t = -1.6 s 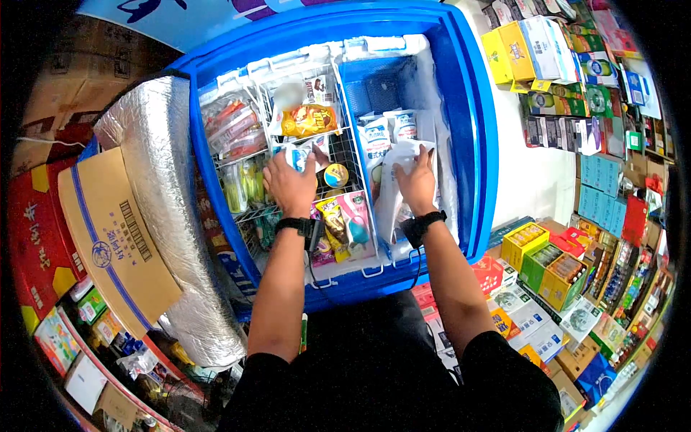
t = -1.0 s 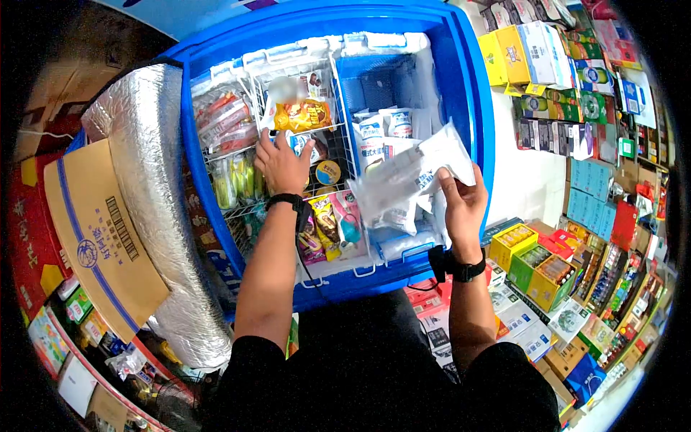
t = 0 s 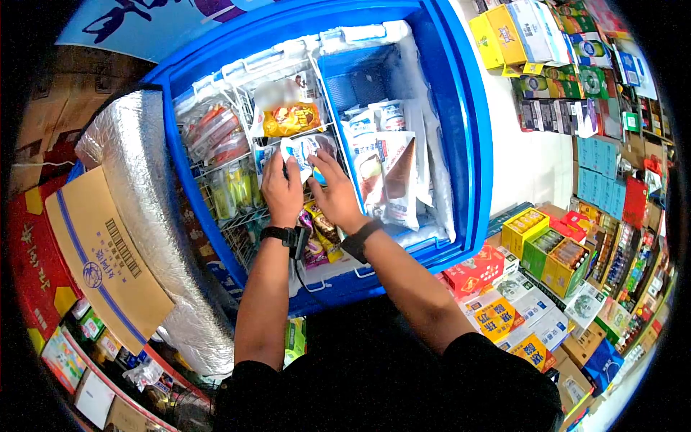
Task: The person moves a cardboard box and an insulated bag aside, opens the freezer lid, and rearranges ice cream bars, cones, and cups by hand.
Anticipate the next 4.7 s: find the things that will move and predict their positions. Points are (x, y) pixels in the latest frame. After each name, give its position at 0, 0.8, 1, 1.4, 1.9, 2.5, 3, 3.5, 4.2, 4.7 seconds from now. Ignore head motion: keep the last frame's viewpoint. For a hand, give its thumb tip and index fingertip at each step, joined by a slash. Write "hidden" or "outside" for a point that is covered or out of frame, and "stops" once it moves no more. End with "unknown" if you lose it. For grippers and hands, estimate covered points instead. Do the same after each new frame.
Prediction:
yellow-lidded ice cream cup: (325, 173) (325, 173) (325, 173) (325, 173) (325, 173) hidden hidden (314, 175) (315, 183) (346, 185)
white and blue wrapped ice cream cone: hidden hidden hidden hidden hidden (296, 171) (295, 170) (291, 148) (287, 164) (287, 164)
left hand: (291, 157)/(284, 147) (304, 153)/(277, 134) (286, 151)/(268, 140) (324, 166)/(288, 139) (300, 165)/(305, 126) (296, 155)/(267, 120) (315, 223)/(306, 213) (294, 181)/(294, 168) (298, 191)/(298, 187) (301, 183)/(299, 176)
right hand: (313, 181)/(312, 156) (309, 191)/(322, 176) (305, 189)/(322, 172) (327, 192)/(335, 175) (392, 170)/(404, 165) (317, 183)/(321, 174) (315, 169)/(322, 172) (317, 163)/(320, 164) (329, 185)/(331, 174) (360, 188)/(360, 180)

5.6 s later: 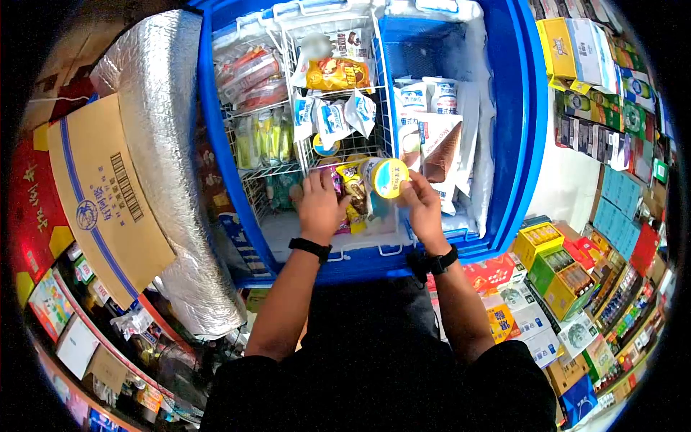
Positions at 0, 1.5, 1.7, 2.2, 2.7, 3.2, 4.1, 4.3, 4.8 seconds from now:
yellow-lidded ice cream cup: (388, 177) (357, 178) (357, 175) (318, 197) (347, 179) (388, 171) (396, 50) (392, 45) (392, 45)
left hand: (344, 195)/(328, 171) (336, 210)/(316, 183) (342, 208)/(314, 182) (287, 198)/(288, 187) (298, 183)/(303, 186) (292, 173)/(296, 176) (329, 175)/(316, 159) (335, 153)/(327, 150) (333, 128)/(328, 131)
right hand: (403, 182)/(403, 170) (374, 181)/(371, 169) (374, 177)/(371, 165) (335, 199)/(336, 186) (364, 183)/(362, 171) (407, 178)/(406, 164) (404, 53)/(406, 47) (413, 59)/(410, 63) (328, 140)/(332, 140)

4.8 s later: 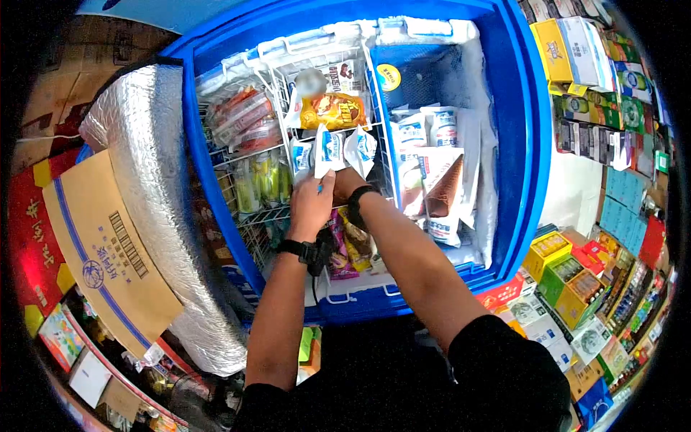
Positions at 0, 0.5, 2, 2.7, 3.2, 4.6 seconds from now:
yellow-lidded ice cream cup: (323, 193) (324, 198) (417, 78) stops
white-wrapped chocolate ice cream cone: (442, 189) (442, 189) (458, 212) (313, 217) (325, 212) (356, 183)
left hand: (331, 173)/(326, 174) (322, 162)/(316, 167) (389, 233)/(363, 186) (293, 235)/(267, 219) (319, 240)/(313, 207) (341, 204)/(336, 172)
right hand: (328, 177)/(331, 177) (339, 190)/(336, 181) (475, 219)/(468, 207) (421, 182)/(429, 164) (398, 145)/(416, 114) (422, 143)/(443, 127)

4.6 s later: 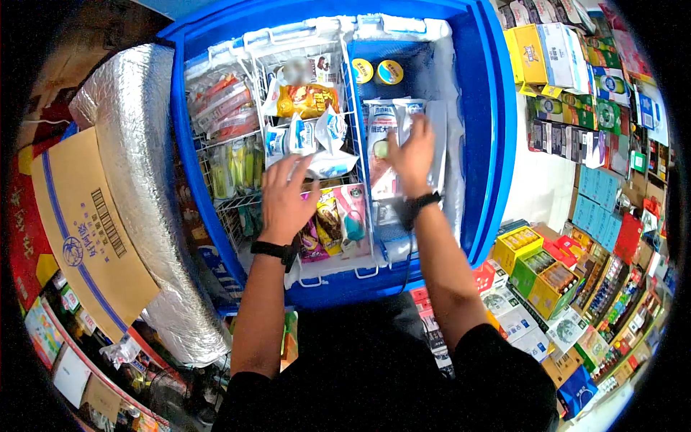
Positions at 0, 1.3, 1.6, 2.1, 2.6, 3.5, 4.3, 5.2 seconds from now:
white-wrapped chocolate ice cream cone: (328, 165) (313, 173) (313, 173) hidden hidden hidden hidden hidden
white-wrapped large ice cream cone: (409, 127) (406, 154) (374, 167) (339, 163) (340, 162) hidden hidden hidden
white-wrapped green ice cream cone: (380, 140) (380, 140) (380, 140) (380, 140) (385, 133) (414, 144) (345, 98) (336, 151)
left hand: (313, 185)/(309, 154) (296, 190)/(291, 186) (296, 188)/(293, 186) (344, 183)/(345, 157) (333, 178)/(331, 141) (329, 170)/(329, 147) (329, 171)/(322, 159) (294, 152)/(260, 137)
right hand: (392, 131)/(413, 116) (427, 174)/(454, 161) (377, 194)/(390, 176) (382, 168)/(386, 153) (375, 136)/(397, 123) (361, 152)/(407, 138) (328, 113)/(344, 87) (342, 149)/(351, 133)

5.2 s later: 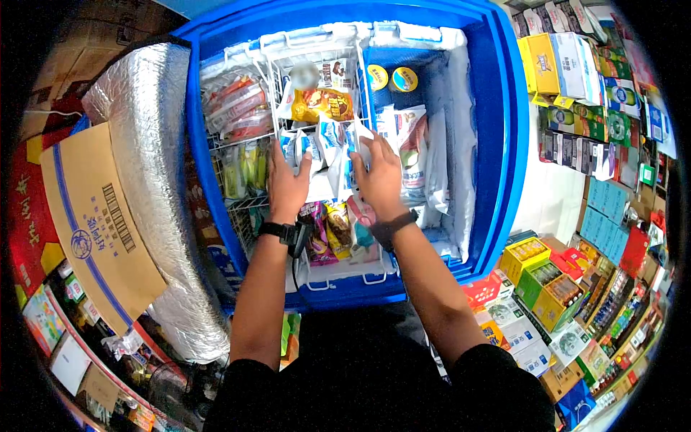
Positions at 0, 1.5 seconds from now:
left hand: (308, 156)/(274, 140) (377, 151)/(372, 122)
right hand: (355, 155)/(365, 140) (495, 117)/(529, 112)

